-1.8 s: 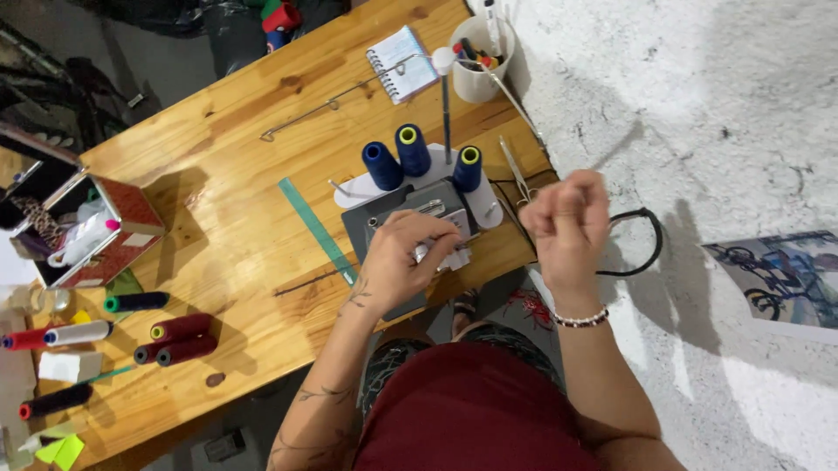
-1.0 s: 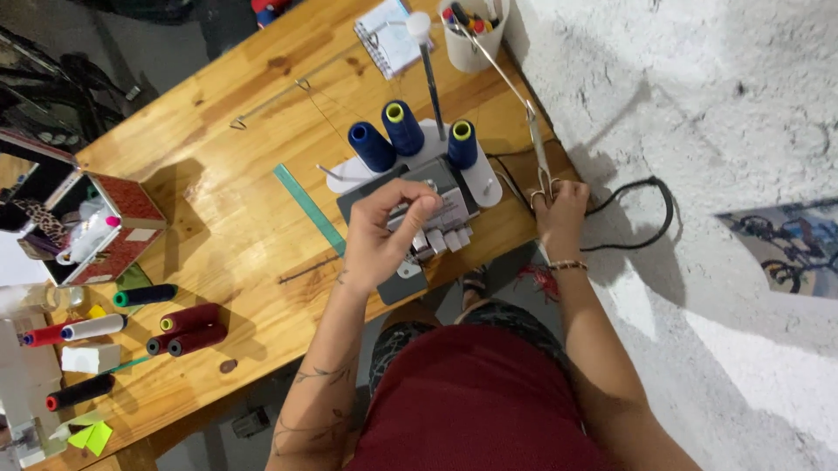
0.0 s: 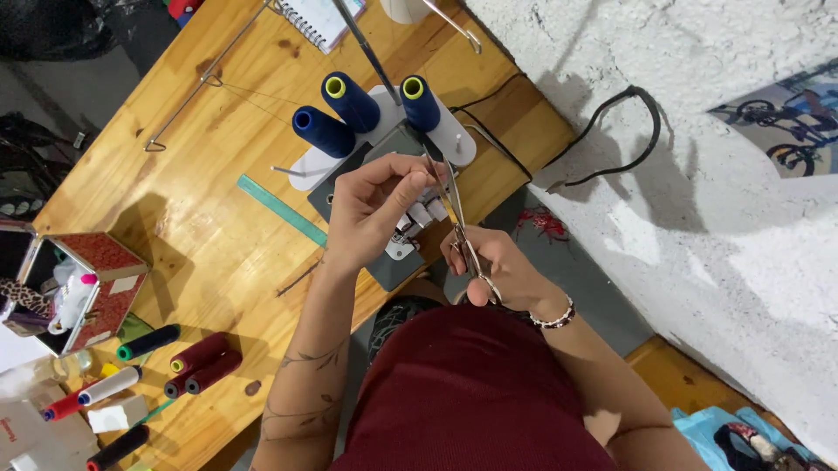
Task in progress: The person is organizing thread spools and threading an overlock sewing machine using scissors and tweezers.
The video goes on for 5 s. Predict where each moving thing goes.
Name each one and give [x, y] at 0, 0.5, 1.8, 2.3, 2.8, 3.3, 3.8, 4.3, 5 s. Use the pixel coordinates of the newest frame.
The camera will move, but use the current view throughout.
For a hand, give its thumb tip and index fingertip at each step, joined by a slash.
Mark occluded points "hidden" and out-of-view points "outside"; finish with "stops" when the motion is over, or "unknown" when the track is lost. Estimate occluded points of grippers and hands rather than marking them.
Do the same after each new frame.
metal scissors: [461, 233] [454, 233] [505, 117] stops
left hand: [429, 171]/[439, 180] [428, 181]/[441, 185] [356, 189]/[375, 190] [353, 181]/[373, 186] [327, 196]/[338, 195] [263, 214]/[270, 214] [312, 144]/[277, 118] [308, 134]/[295, 101] [304, 135]/[281, 101]
right hand: [475, 301]/[458, 271] [459, 299]/[457, 275] [501, 154]/[505, 146] [556, 197]/[554, 196] [474, 171]/[482, 193] [280, 128]/[254, 106] [305, 141]/[301, 138] [340, 179]/[334, 175] [324, 177]/[326, 169]

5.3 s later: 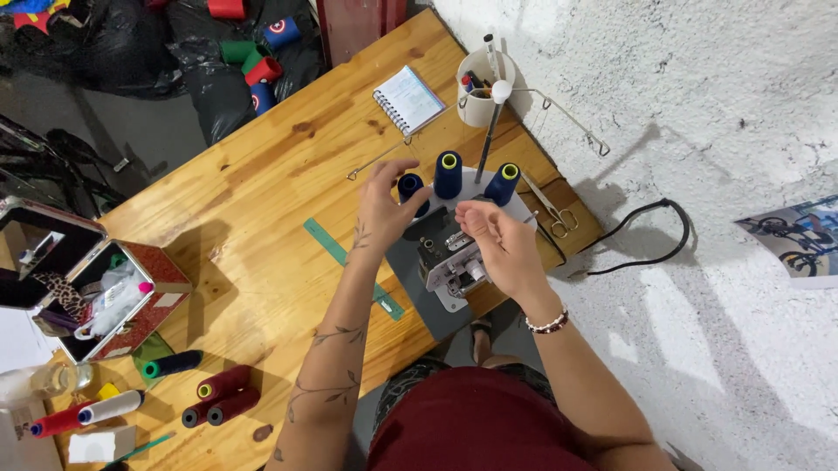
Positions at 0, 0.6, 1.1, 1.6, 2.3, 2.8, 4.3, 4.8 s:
left hand: [428, 188]/[416, 161] [443, 214]/[421, 166] [419, 204]/[416, 167] [430, 198]/[419, 175] [418, 200]/[409, 162] [417, 205]/[419, 168] [405, 198]/[408, 168] [412, 202]/[424, 178]
right hand: [469, 210]/[459, 206] [464, 204]/[451, 203] [459, 202]/[444, 202] [430, 185]/[437, 194] [430, 179]/[428, 191] [434, 182]/[429, 200] [390, 233]/[402, 188] [390, 247]/[416, 211]

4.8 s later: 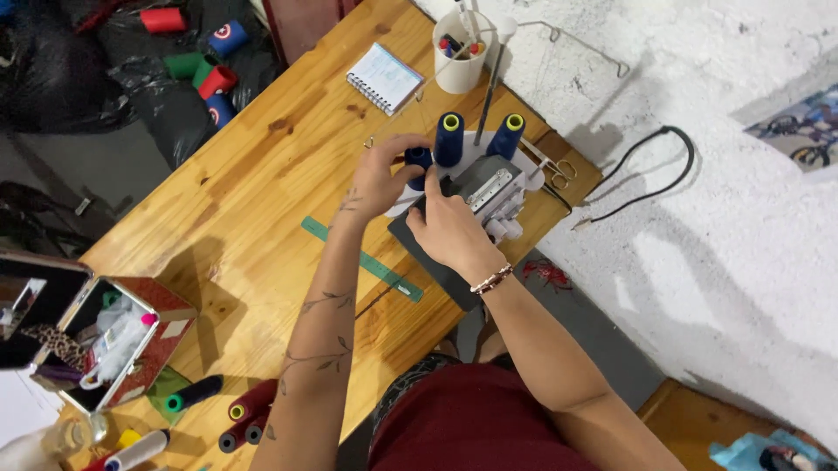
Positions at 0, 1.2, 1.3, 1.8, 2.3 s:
left hand: [423, 168]/[433, 139] [424, 170]/[430, 135] [422, 169]/[430, 134] [411, 173]/[406, 118] [355, 333]/[351, 318]
right hand: [415, 215]/[431, 174] [406, 201]/[426, 171] [406, 200]/[425, 169] [405, 205]/[422, 168] [355, 319]/[351, 304]

